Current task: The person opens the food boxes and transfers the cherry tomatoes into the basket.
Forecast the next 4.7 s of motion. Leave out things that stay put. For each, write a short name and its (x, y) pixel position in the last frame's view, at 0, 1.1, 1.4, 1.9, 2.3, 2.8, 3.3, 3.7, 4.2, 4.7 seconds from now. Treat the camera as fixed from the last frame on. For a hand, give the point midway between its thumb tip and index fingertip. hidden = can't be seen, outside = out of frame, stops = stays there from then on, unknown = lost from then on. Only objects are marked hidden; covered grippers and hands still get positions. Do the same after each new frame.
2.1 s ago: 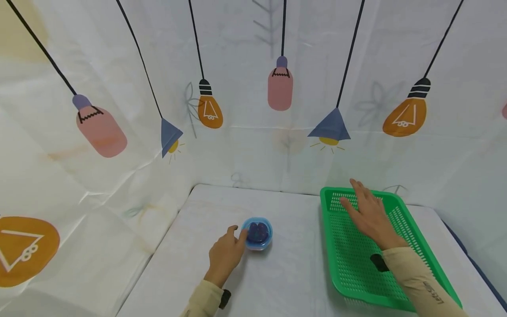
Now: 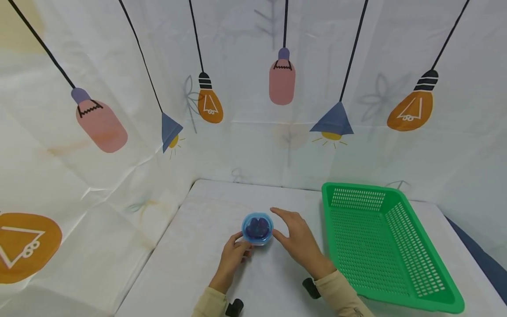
blue plastic lid: (257, 227) (257, 227) (257, 227) (257, 226) (258, 224) (257, 220) (264, 212) (272, 205) (274, 202) (274, 208)
right hand: (273, 224) (265, 243) (264, 245) (264, 244) (263, 241) (264, 231) (274, 219) (287, 213) (287, 213) (285, 219)

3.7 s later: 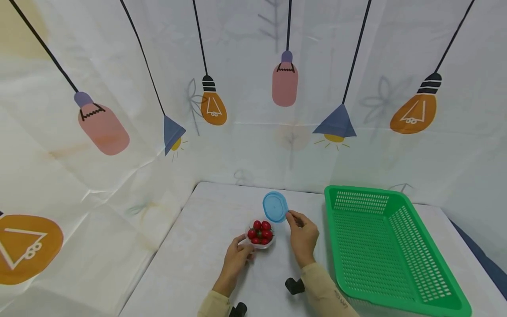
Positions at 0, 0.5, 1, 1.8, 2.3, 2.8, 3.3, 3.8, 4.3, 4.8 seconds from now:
right hand: (290, 215) (290, 216) (287, 221) (286, 226) (287, 220) (281, 213) (263, 218) (254, 232) stops

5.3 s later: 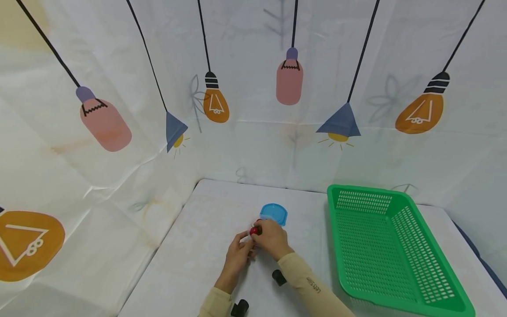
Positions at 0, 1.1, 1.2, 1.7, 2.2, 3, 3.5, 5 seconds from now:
red cherry tomato: (254, 232) (254, 231) (254, 231) (255, 226) (257, 217) (265, 204) (281, 195) (344, 190)
right hand: (253, 234) (251, 235) (251, 235) (254, 226) (255, 217) (263, 205) (280, 194) (347, 188)

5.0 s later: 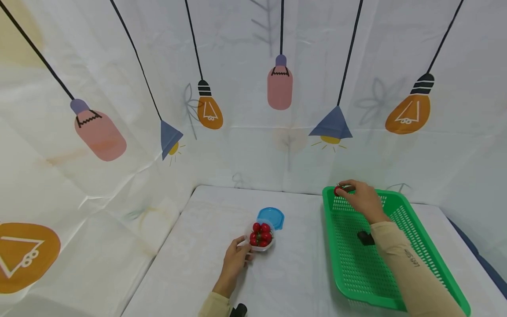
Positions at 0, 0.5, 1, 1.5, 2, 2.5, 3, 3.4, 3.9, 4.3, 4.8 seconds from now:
red cherry tomato: (337, 191) (338, 205) (337, 213) stops
right hand: (341, 189) (341, 204) (338, 212) (338, 217) (339, 212) (334, 188) (318, 180) (301, 183) (277, 202) (268, 217) (264, 232)

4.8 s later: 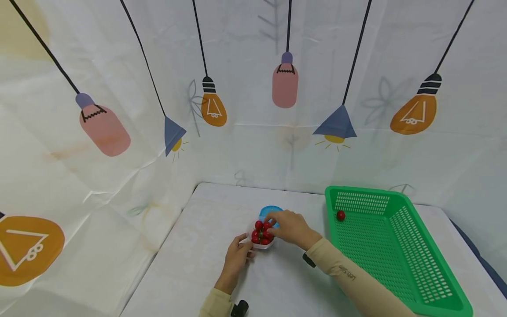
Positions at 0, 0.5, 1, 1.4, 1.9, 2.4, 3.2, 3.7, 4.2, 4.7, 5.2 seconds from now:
red cherry tomato: (268, 235) (268, 234) (267, 233) (268, 233) (267, 229) (274, 214) (313, 188) (336, 194) (348, 205) (351, 214) (352, 215)
right hand: (266, 231) (266, 236) (266, 239) (266, 239) (267, 233) (274, 219) (315, 190) (339, 196) (350, 207) (353, 217) (354, 218)

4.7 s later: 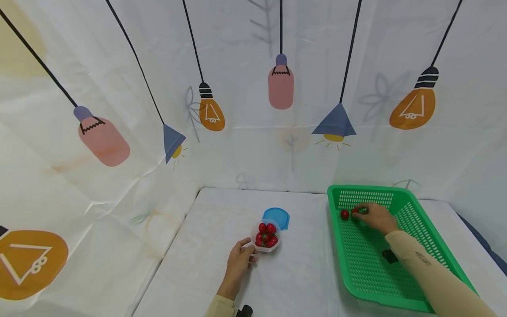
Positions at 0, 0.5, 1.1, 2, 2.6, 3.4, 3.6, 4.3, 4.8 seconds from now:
right hand: (357, 215) (358, 216) (354, 205) (314, 195) (280, 208) (270, 232) stops

